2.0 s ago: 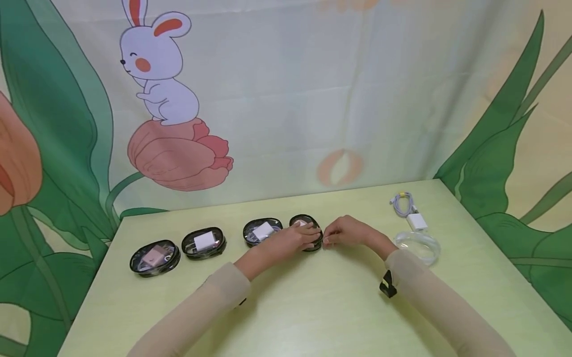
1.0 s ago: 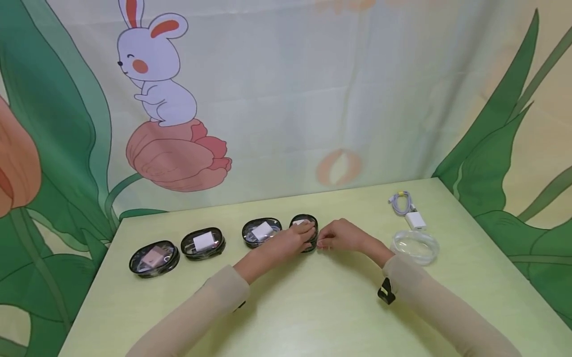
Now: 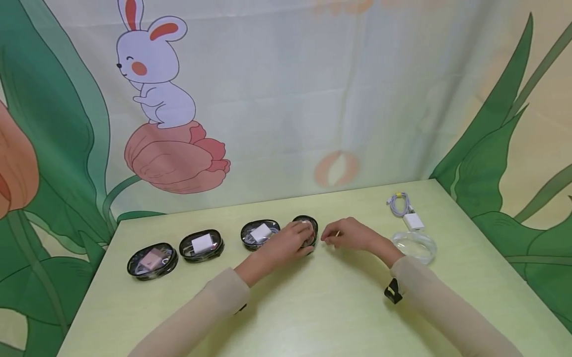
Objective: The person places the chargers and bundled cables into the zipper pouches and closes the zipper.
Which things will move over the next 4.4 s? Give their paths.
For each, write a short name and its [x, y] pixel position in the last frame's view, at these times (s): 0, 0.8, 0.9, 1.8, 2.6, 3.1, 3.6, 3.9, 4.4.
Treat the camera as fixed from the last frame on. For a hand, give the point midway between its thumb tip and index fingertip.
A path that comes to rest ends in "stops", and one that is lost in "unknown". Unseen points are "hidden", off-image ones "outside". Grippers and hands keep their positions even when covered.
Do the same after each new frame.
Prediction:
white-rimmed clear zipper pouch: [413, 247] [413, 247] [413, 247] [413, 247] [413, 247] [413, 247] [413, 247] [409, 248] [383, 241]
left hand: [304, 233] [299, 232] [297, 232] [320, 230] [360, 244] [377, 247] [383, 247] [378, 249] [364, 241]
right hand: [314, 234] [323, 229] [323, 230] [353, 223] [383, 220] [395, 221] stops

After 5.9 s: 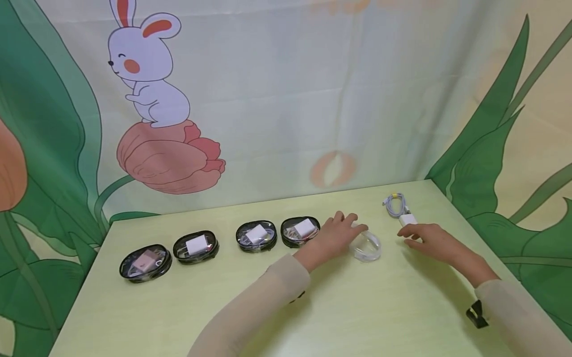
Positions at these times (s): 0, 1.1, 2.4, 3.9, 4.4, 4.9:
coiled purple cable with yellow tie: [395, 204] [395, 204] [387, 202] [391, 198] [382, 208] [370, 234]
left hand: [344, 229] [360, 233] [353, 231] stops
right hand: [382, 232] [380, 210] [370, 201] [374, 195] [367, 206] [356, 232]

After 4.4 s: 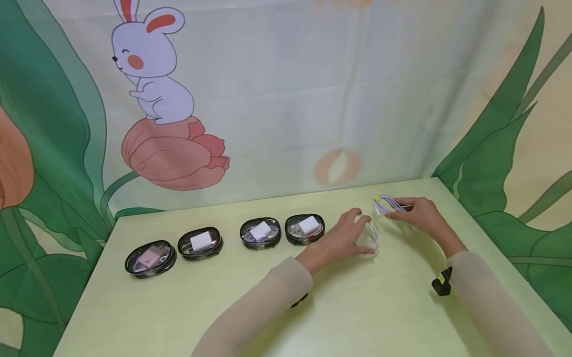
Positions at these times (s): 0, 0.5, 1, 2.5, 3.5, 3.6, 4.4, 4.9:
coiled purple cable with yellow tie: [388, 206] [375, 232] [371, 230] [361, 237] [359, 238] stops
right hand: [372, 204] [361, 230] [356, 227] [349, 232] [352, 239] [351, 238] [350, 242] [350, 233]

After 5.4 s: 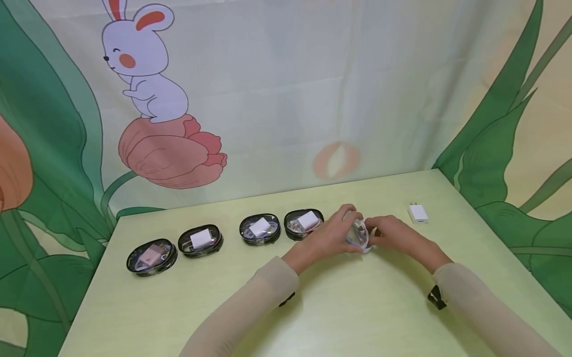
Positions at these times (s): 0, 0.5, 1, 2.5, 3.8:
right hand: [350, 232] [349, 232] [347, 228] [396, 209] [394, 206]

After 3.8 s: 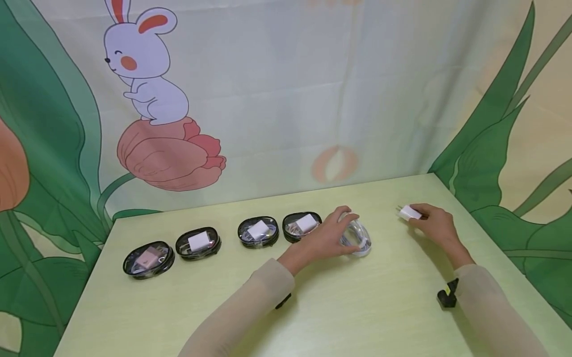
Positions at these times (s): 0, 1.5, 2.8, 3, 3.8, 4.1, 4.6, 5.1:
white charger plug: [410, 213] [366, 228] [356, 232] [355, 234] [353, 237] [356, 237] [365, 237] hidden
right hand: [390, 209] [351, 222] [344, 223] [343, 226] [346, 231] [357, 219] [363, 231] [365, 243]

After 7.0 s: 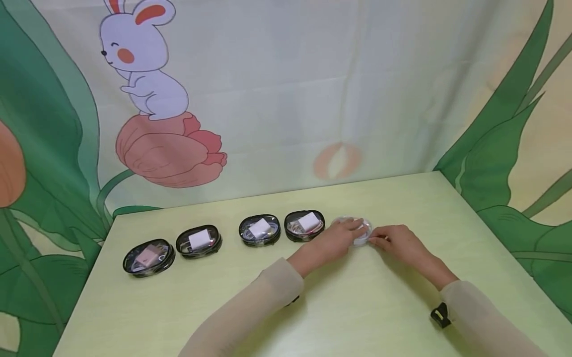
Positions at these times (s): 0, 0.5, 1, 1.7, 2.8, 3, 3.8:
left hand: [343, 228] [348, 231] [347, 231] [344, 231] [346, 236] [347, 234] [345, 239]

